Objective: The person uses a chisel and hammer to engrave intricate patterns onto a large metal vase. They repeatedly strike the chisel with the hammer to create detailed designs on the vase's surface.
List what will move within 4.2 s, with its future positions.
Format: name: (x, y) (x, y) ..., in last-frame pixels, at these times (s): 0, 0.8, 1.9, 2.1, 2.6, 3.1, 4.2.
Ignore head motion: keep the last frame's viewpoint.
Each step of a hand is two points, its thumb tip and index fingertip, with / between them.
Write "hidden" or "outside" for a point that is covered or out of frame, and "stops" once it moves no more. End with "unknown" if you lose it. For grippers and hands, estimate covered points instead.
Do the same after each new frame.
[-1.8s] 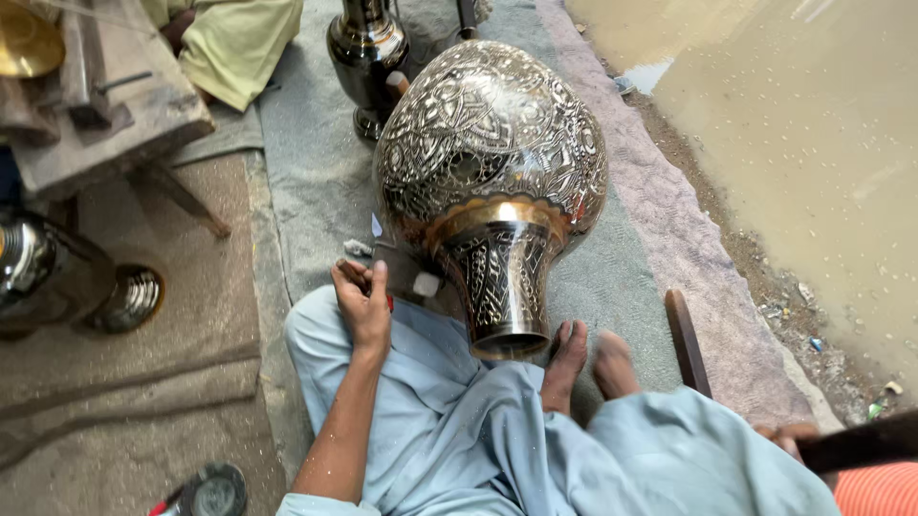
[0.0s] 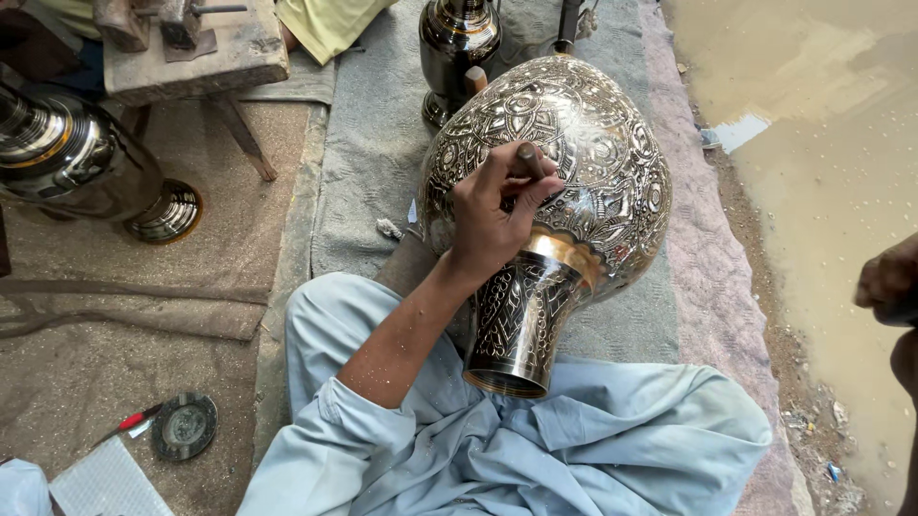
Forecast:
small metal chisel: (531, 162) (522, 159) (531, 161) (534, 165) (536, 155) (541, 159) (551, 159)
flat wooden hammer stick: (898, 311) (882, 66) (587, 88) (588, 128) (730, 47) (633, 127) (628, 138)
right hand: (878, 218)/(886, 258) (728, 110)/(756, 90) (757, 118)/(750, 102) (769, 137)/(756, 132) (754, 113)/(761, 85) (797, 152)/(770, 133) (779, 169)/(761, 163)

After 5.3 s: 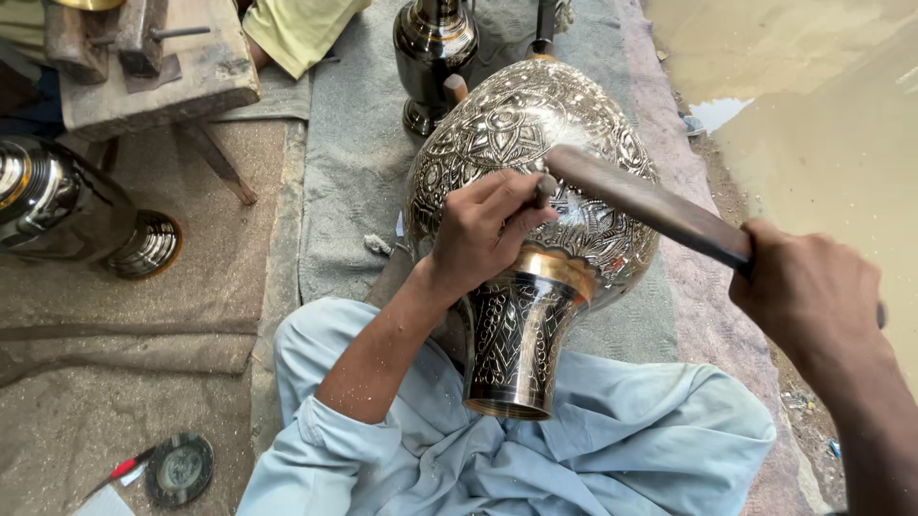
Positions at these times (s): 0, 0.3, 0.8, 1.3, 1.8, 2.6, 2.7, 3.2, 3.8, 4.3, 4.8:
small metal chisel: (542, 191) (543, 193) (546, 192) (512, 174) (563, 169) (562, 165) (563, 163) (572, 166) (574, 172) (581, 171) (584, 176)
flat wooden hammer stick: (660, 211) (683, 191) (769, 114) (750, 200) (674, 211) (731, 155) (837, 128) (780, 149) (871, 169) (830, 160) (867, 210)
left hand: (553, 214)/(544, 186) (554, 212)/(545, 182) (556, 212)/(547, 185) (523, 172)/(515, 163) (568, 198)/(557, 166) (574, 190)/(558, 166) (574, 191)/(558, 166) (577, 195)/(562, 170) (580, 201)/(575, 167) (581, 202)/(579, 168) (582, 204)/(587, 167)
right hand: (768, 285)/(775, 272) (770, 255)/(755, 208) (681, 187)/(682, 159) (760, 262)/(757, 235) (728, 268)/(729, 240) (754, 195)/(759, 177) (766, 193)/(771, 187) (774, 219)/(785, 214) (780, 232)/(792, 233) (805, 241)/(805, 249) (813, 262)/(821, 263)

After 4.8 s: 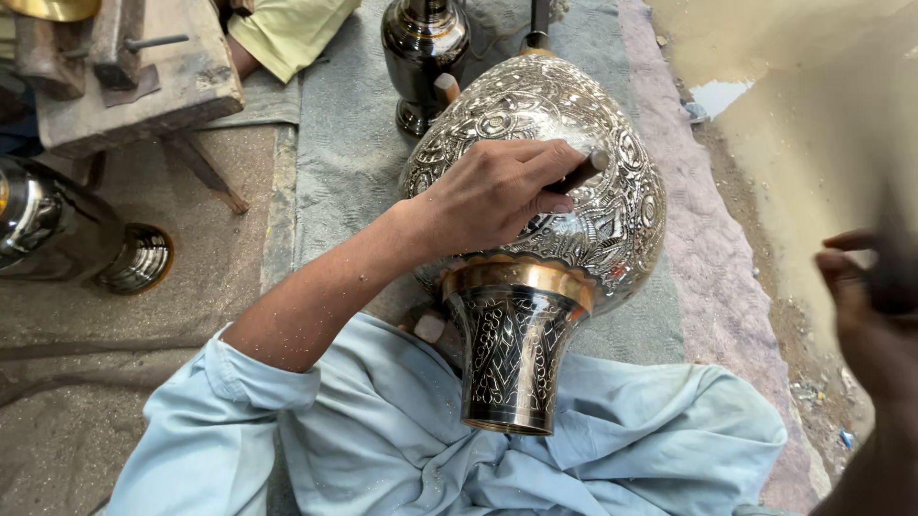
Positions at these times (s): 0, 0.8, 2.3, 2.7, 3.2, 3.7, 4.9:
small metal chisel: (581, 173) (586, 179) hidden hidden hidden (321, 192) hidden
flat wooden hammer stick: (886, 201) (866, 228) (602, 380) (615, 387) (610, 386) (518, 507) hidden
left hand: (579, 204)/(584, 163) (573, 210)/(581, 178) outside outside outside (340, 168)/(351, 170) (416, 165)/(436, 183)
right hand: (827, 256)/(835, 258) (782, 265)/(784, 258) (621, 414)/(634, 400) (626, 430)/(643, 416) (616, 417)/(637, 413) (613, 447)/(623, 431) (629, 211)/(604, 201)

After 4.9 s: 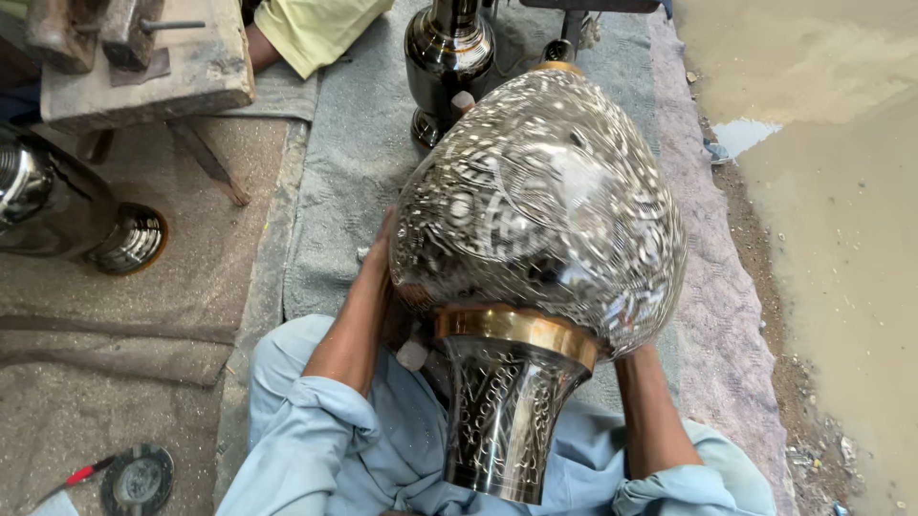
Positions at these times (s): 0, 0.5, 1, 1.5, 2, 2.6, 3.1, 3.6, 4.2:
small metal chisel: hidden hidden hidden hidden (343, 347) (581, 307) (578, 325) (604, 323) (608, 331)
flat wooden hammer stick: hidden hidden outside outside outside outside outside (727, 490) (816, 507)
left hand: (415, 190)/(435, 209) (409, 191)/(424, 198) (424, 198)/(434, 205) (315, 318)/(285, 275) (348, 365)/(351, 343) (582, 328)/(590, 302) (586, 343)/(592, 317) (582, 336)/(608, 326) (579, 331)/(623, 325)
right hand: (633, 256)/(608, 242) (626, 273)/(628, 260) (592, 283)/(592, 260) (610, 502)/(612, 489) outside (702, 514)/(712, 515) (762, 467)/(792, 478) (727, 451)/(743, 433) (721, 428)/(753, 431)

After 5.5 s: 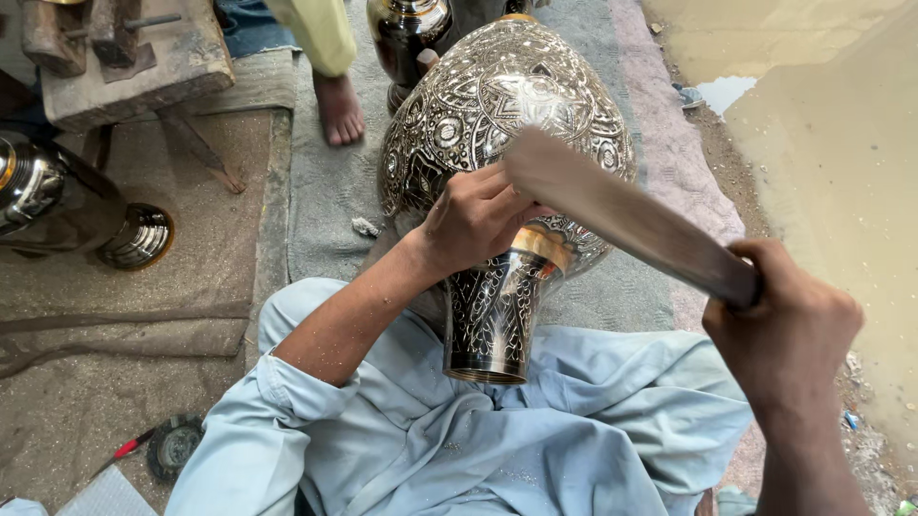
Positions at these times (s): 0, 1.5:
flat wooden hammer stick: (631, 219) (756, 244)
right hand: (737, 280)/(737, 257) (718, 258)/(730, 240)

